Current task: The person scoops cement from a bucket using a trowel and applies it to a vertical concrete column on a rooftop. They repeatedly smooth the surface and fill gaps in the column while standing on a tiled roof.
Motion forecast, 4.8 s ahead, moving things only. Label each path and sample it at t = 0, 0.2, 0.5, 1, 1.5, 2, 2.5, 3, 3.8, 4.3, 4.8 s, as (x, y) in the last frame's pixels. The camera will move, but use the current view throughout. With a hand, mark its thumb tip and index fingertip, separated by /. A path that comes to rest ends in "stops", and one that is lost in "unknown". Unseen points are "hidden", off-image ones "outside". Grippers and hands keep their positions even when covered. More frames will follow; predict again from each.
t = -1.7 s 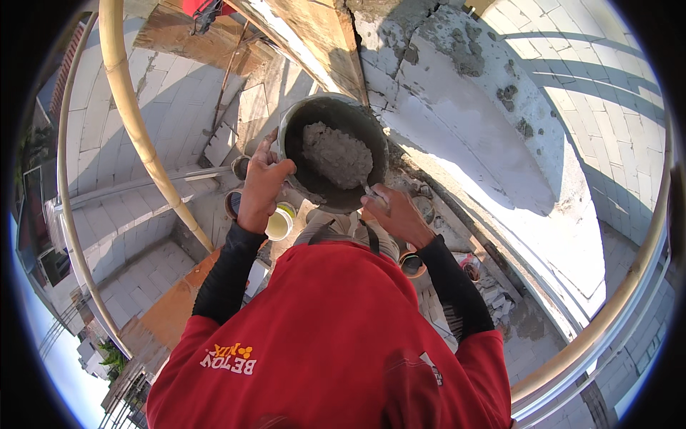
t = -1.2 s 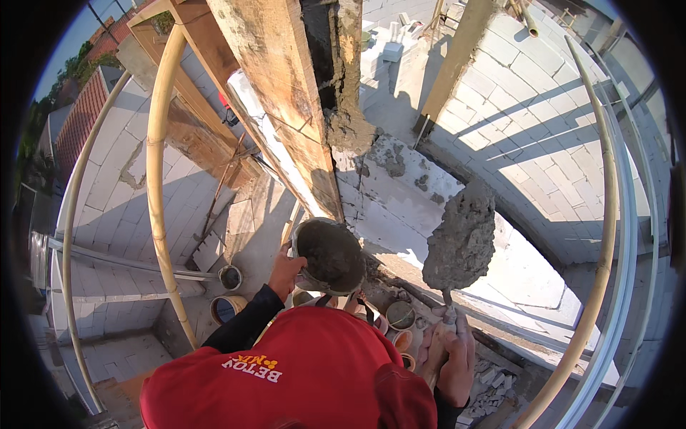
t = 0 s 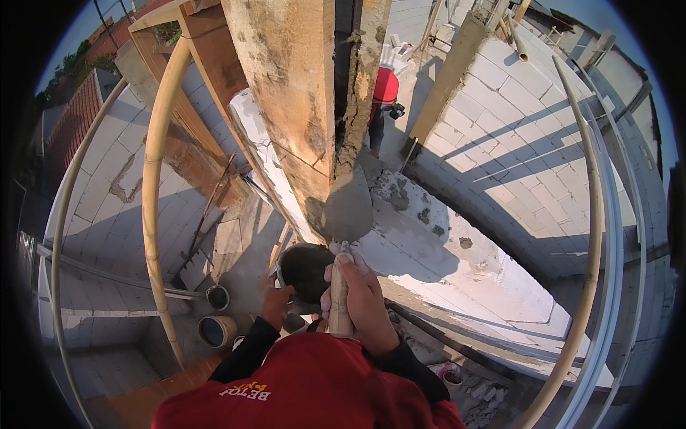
cement bucket: (304, 273) (311, 279) (317, 282) (320, 278) (299, 265) (307, 259) (313, 251) (324, 259) (290, 277) (312, 269) (294, 258)
trowel with wooden handle: (343, 242) (364, 210) (366, 220) (356, 269) (318, 280) (316, 293) (317, 285) (394, 297) (460, 167) (348, 272) (329, 273)
left hand: (293, 289)/(280, 273) (292, 291)/(277, 272) (297, 289)/(285, 270) (292, 275)/(291, 253) (274, 256)/(275, 235) (286, 251)/(288, 233) (278, 252)/(276, 232) (294, 256)/(285, 238) (264, 282)/(257, 269) (284, 271)/(279, 253) (265, 263)/(266, 238)
right hand: (344, 259)/(330, 251) (344, 239)/(364, 220) (365, 237)/(354, 240) (365, 292)/(370, 281) (332, 297)/(333, 289) (324, 305)/(325, 304) (327, 304)/(325, 298) (405, 334)/(389, 328) (411, 207)/(427, 185) (359, 301)/(365, 290) (336, 277)/(343, 273)

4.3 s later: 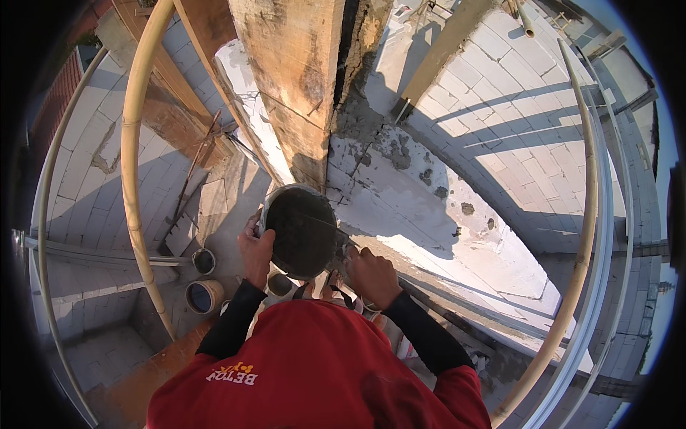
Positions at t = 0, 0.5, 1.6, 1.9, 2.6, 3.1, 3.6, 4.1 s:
cement bucket: (300, 231) (281, 219) (308, 230) (294, 231) (286, 232) (298, 224) (296, 215) (283, 226)
trowel with wooden handle: (339, 234) (319, 234) (382, 259) (544, 239) (383, 223) (389, 179) (370, 169) (372, 185)
left hand: (270, 233)/(265, 214) (251, 226)/(251, 198) (273, 225)/(269, 205) (255, 231)/(253, 216) (251, 235)/(245, 225) (274, 221)/(271, 207) (271, 223)/(264, 202) (259, 235)/(251, 217)
right hand: (350, 264)/(356, 253) (326, 239)/(333, 234) (398, 296)/(378, 289) (503, 253)/(506, 222) (382, 252)/(366, 236) (365, 220)/(376, 211) (357, 193)/(346, 187) (350, 212)/(335, 209)

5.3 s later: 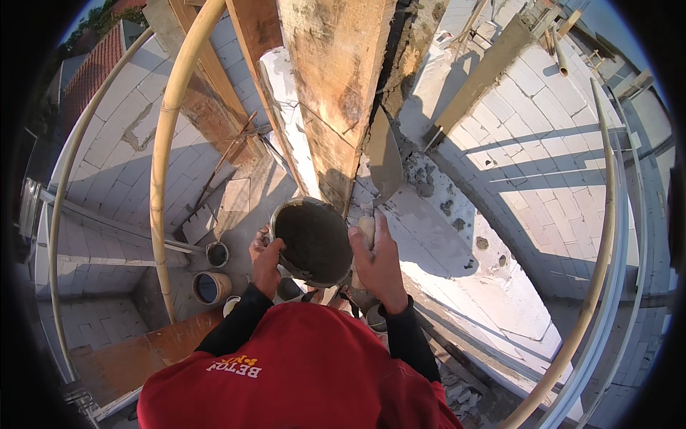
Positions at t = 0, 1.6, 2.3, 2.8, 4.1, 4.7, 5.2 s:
cement bucket: (311, 240) (288, 223) (319, 230) (312, 242) (279, 239) (274, 250) (307, 243)
trowel with wooden handle: (377, 195) (306, 254) (340, 265) (539, 291) (303, 219) (288, 262) (293, 266)
left hand: (280, 246)/(275, 231) (264, 224)/(270, 196) (282, 220)/(282, 200) (280, 233)/(278, 219) (251, 230)/(249, 211) (249, 240)/(259, 216) (269, 233)/(277, 205)
right hand: (356, 234)/(373, 213) (319, 267)/(323, 261) (348, 289)/(340, 287) (503, 302)/(509, 281) (323, 254)/(315, 231) (295, 275)/(297, 267) (302, 287)/(296, 273)

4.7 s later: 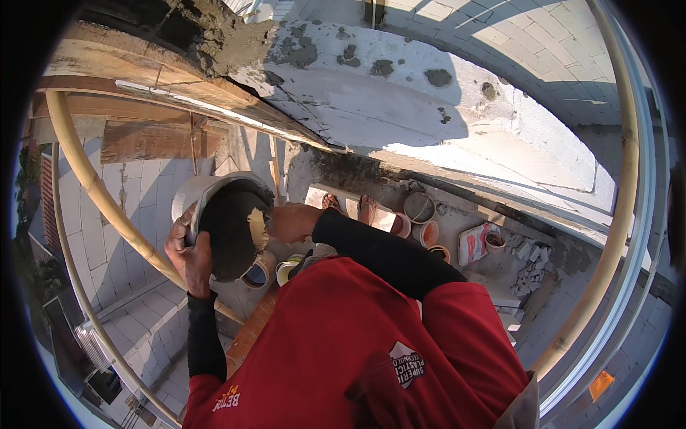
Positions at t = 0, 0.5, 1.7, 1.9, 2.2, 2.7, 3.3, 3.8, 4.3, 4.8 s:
cement bucket: (227, 225) (245, 200) (258, 200) (249, 211) (253, 213) (263, 197) (267, 199) (259, 188) (248, 198) (218, 210)
trowel with wooden handle: (260, 222) (257, 227) (595, 152) (601, 97) outside (232, 119) (351, 93) (281, 218) (271, 186) (259, 216)
left hand: (198, 234)/(193, 207) (197, 220)/(190, 189) (229, 219)/(216, 205) (222, 232)/(212, 220) (227, 236)/(218, 226) (246, 210)/(236, 204) (238, 221)/(231, 213) (228, 206)/(220, 183) (224, 214)/(215, 197) (190, 239)/(178, 212)
right hand: (272, 230)/(274, 219) (272, 243)/(269, 229) (554, 217)/(539, 126) (515, 83)/(551, 67) (248, 77)/(268, 30) (224, 152)/(226, 133) (366, 159)/(363, 128) (302, 228)/(296, 214) (282, 199)/(287, 193) (270, 217)/(287, 229)

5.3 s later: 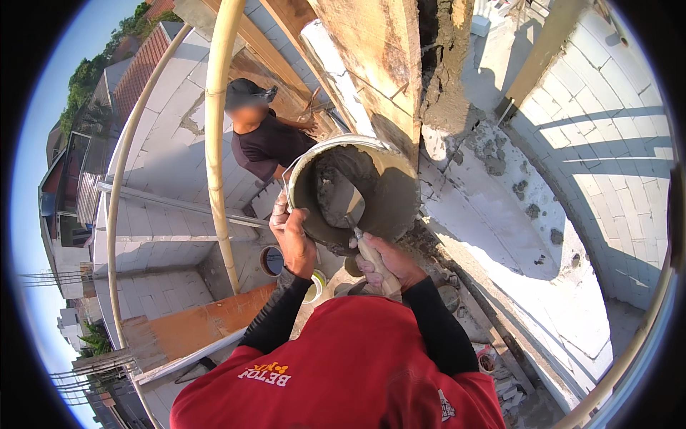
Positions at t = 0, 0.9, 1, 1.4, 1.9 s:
cement bucket: (353, 193) (327, 221) (324, 226) (310, 256) (309, 235)
trowel with wooden handle: (354, 223) (500, 126) (529, 152) (433, 181) (499, 118)
left hand: (302, 212)/(297, 187) (291, 229)/(289, 222) (290, 241)/(288, 234) (306, 263)/(300, 261) (312, 263)/(298, 252)
right hand: (368, 233)/(351, 247) (442, 158)/(456, 137) (470, 180)/(471, 160) (438, 206)/(413, 204) (468, 169)/(488, 153)

